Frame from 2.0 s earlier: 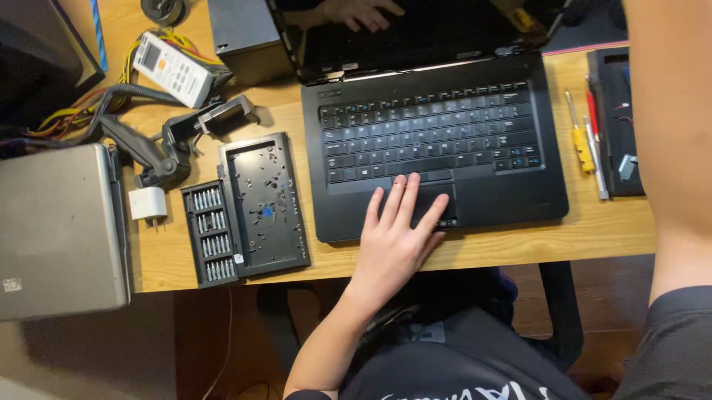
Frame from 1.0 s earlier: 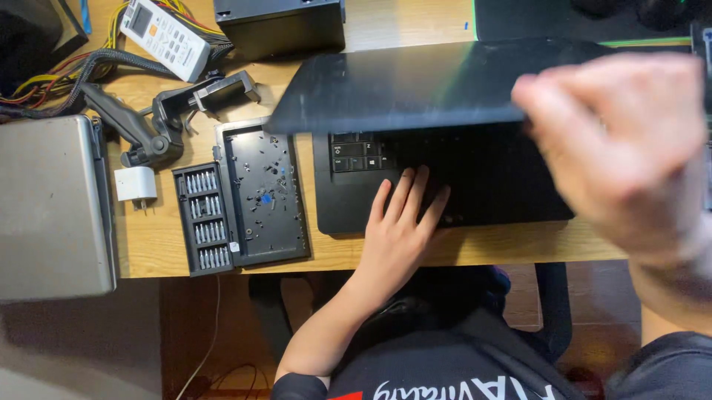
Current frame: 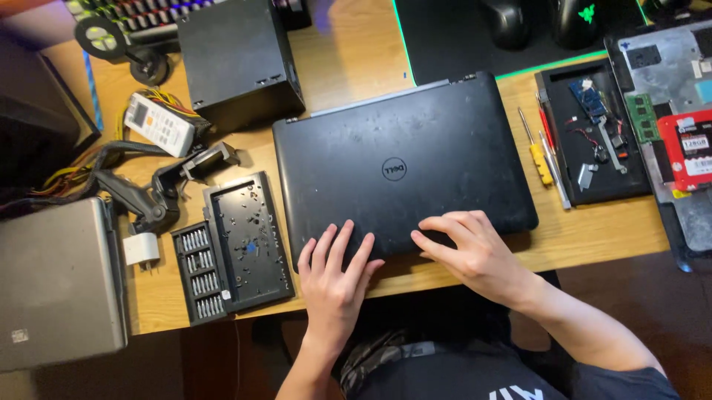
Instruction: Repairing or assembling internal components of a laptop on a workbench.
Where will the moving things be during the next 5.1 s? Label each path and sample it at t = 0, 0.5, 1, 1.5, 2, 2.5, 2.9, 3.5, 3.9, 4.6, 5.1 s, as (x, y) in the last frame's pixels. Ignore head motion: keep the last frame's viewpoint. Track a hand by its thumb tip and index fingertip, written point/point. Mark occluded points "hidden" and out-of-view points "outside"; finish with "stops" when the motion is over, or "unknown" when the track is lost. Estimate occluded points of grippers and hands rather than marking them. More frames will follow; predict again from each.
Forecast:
black Dell laptop: (403, 169) (403, 174) (395, 170) (407, 163) (373, 180) (282, 206) (347, 199) (384, 201) (388, 199) (383, 192) (393, 186)
left hand: (377, 260)/(367, 234) (375, 265)/(371, 237) (412, 257)/(405, 206) (386, 245)/(397, 197) (357, 260)/(356, 213) (350, 265)/(335, 258) (343, 273)/(345, 258) (355, 274)/(360, 264) (353, 277)/(379, 276) (365, 289)/(396, 302) (349, 249)/(352, 230)
right hand: (432, 259)/(415, 236) (451, 247)/(440, 231) (516, 185)/(519, 159) (577, 211)/(551, 175) (518, 314)/(491, 224) (446, 220)/(438, 186) (460, 219)/(460, 183) (476, 201)/(472, 176) (480, 193)/(474, 169) (482, 190)/(475, 168) (488, 187)/(483, 167)

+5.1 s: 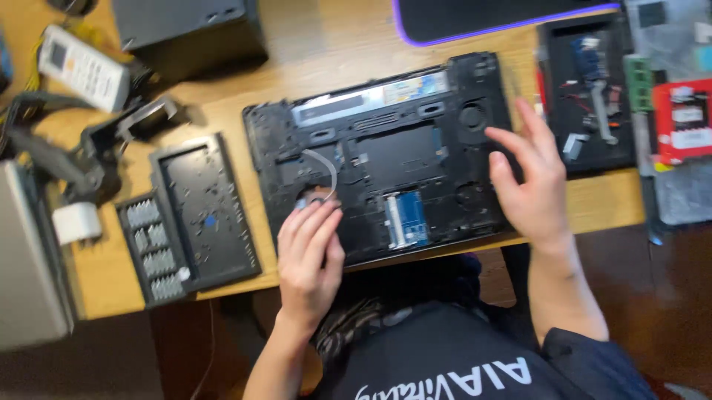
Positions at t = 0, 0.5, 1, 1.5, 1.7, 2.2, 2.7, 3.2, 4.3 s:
screwdriver bit holder: (152, 250) (152, 250) (152, 250) (152, 250) (152, 250) (152, 250) (152, 250) (152, 250) (131, 256)
left hand: (336, 236)/(340, 217) (335, 221)/(337, 204) (335, 220)/(338, 206) (341, 228)/(341, 211) (344, 233)/(344, 214) (352, 235)/(347, 220) (358, 242)/(356, 225) (351, 247)/(347, 227) (154, 249)/(134, 242)
right hand: (492, 157)/(488, 134) (621, 117)/(634, 101) (486, 174)/(486, 166) (487, 175)/(485, 169) (489, 177)/(486, 170) (480, 166)/(477, 154) (481, 154)/(474, 144) (478, 154)/(470, 146) (474, 143)/(467, 143)

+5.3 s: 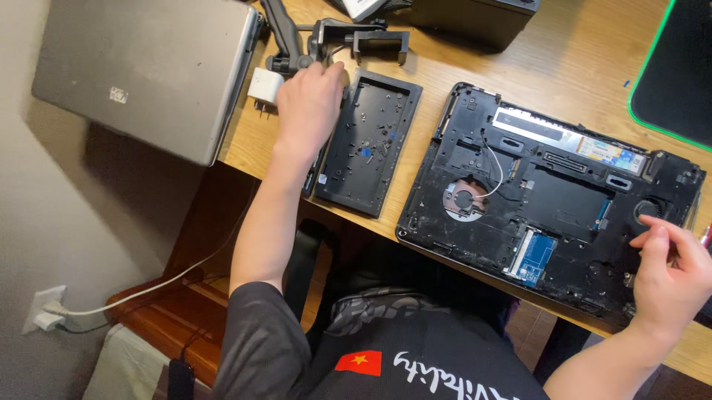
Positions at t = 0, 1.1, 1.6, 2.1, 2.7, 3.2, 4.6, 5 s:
black Dell laptop: (547, 206) (547, 206) (547, 206) (547, 206) (547, 206) (547, 206) (547, 206) (582, 192)
screwdriver bit holder: (323, 144) (318, 126) stops
left hand: (340, 80)/(340, 69) (508, 222)/(540, 206) (521, 242)/(551, 232) (520, 246)/(548, 235) (518, 245)/(546, 236) (520, 246)/(547, 237) (523, 247)/(553, 233) (474, 186)/(490, 155)
right hand: (659, 226)/(647, 222) outside outside outside outside outside outside (658, 263)/(692, 236)

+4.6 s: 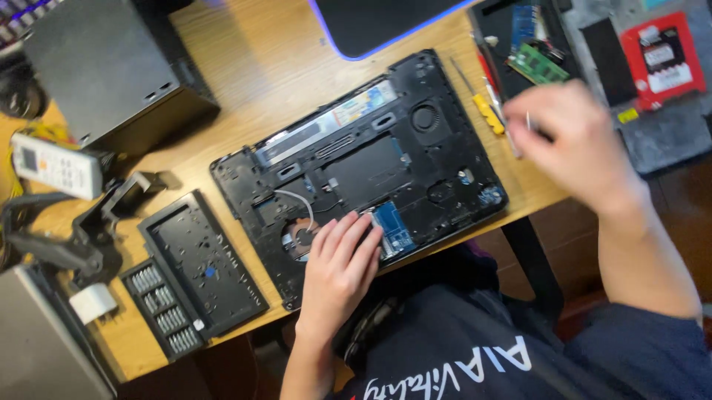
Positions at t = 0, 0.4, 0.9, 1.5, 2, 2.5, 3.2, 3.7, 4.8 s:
black Dell laptop: (359, 178) (372, 173) (364, 182) (356, 187) (373, 186) stops
left hand: (374, 250)/(376, 226) (301, 239)/(282, 214) (293, 234)/(262, 206) (306, 232)/(276, 208) (416, 265)/(399, 208) (413, 263)/(404, 201) (415, 262)/(408, 199) (412, 264)/(404, 204) (416, 267)/(407, 210)
right hand: (514, 133)/(512, 119) (473, 167)/(469, 132) (467, 153)/(464, 116) (451, 157)/(449, 121) (436, 192)/(427, 157) (518, 122)/(526, 90) (508, 136)/(505, 111) (560, 116)/(565, 100) (609, 83)/(617, 83)

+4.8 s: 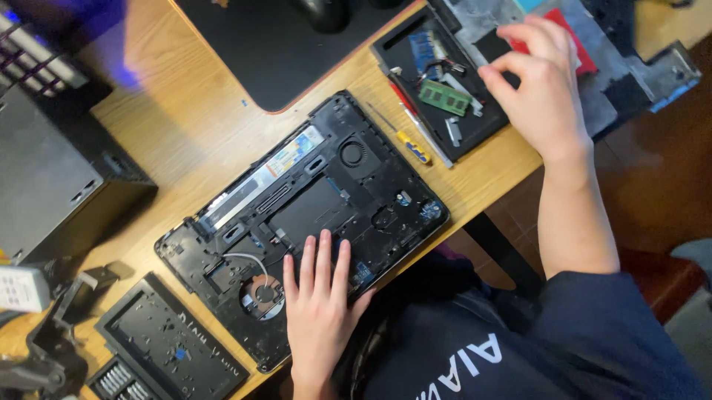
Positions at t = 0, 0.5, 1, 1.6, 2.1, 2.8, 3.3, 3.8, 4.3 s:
red SSD: (562, 42) (562, 42) (552, 57) (576, 55) (535, 57) (496, 80) stops
laptop bottom cover panel: (567, 56) (584, 62) (591, 63) (586, 61) (568, 66) (491, 58) stops
small wireless card with white label: hidden hidden hidden hidden hidden hidden (458, 34) (385, 101) (303, 174)
left hand: (370, 291)/(343, 241) (371, 292)/(344, 242) (371, 292)/(343, 242) (370, 291)/(344, 242) (371, 290)/(343, 242) (368, 292)/(340, 240) (369, 295)/(339, 243) (377, 290)/(347, 247) (256, 280)/(252, 256)
right hand: (490, 79)/(497, 78) (541, 102)/(570, 53) (550, 116)/(568, 48) (564, 107)/(587, 41) (525, 124)/(535, 70) (443, 57)/(440, 44) (456, 56)/(463, 31) (419, 100)/(424, 102) (268, 207)/(286, 224)

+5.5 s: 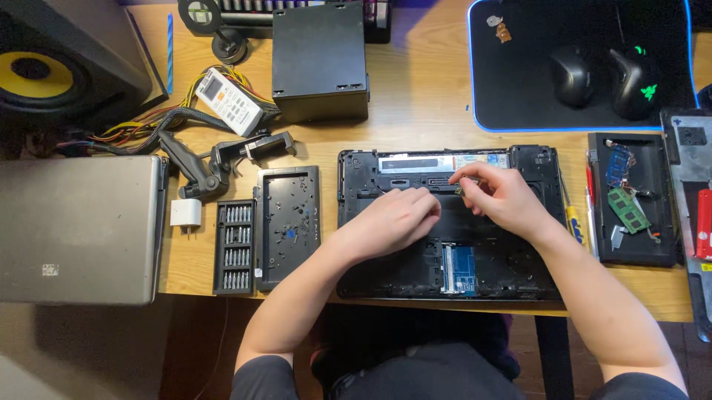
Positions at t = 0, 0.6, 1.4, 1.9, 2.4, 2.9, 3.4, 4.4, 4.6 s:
small wireless card with white label: (467, 187) (475, 187) (464, 203) (468, 176) stops
left hand: (435, 225)/(432, 216) (440, 217)/(437, 209) (438, 230)/(431, 222) (326, 351)/(328, 343) (322, 330)/(312, 324) (334, 343)/(327, 332) (318, 351)/(316, 343) (401, 323)/(414, 310) (424, 243)/(442, 225)
right hand: (461, 183)/(452, 183) (464, 190)/(457, 185) (465, 219)/(451, 187) (529, 350)/(526, 339) (547, 317)/(551, 297) (561, 332)/(575, 340) (559, 325)/(569, 333) (474, 322)/(477, 319) (496, 297)/(484, 285)

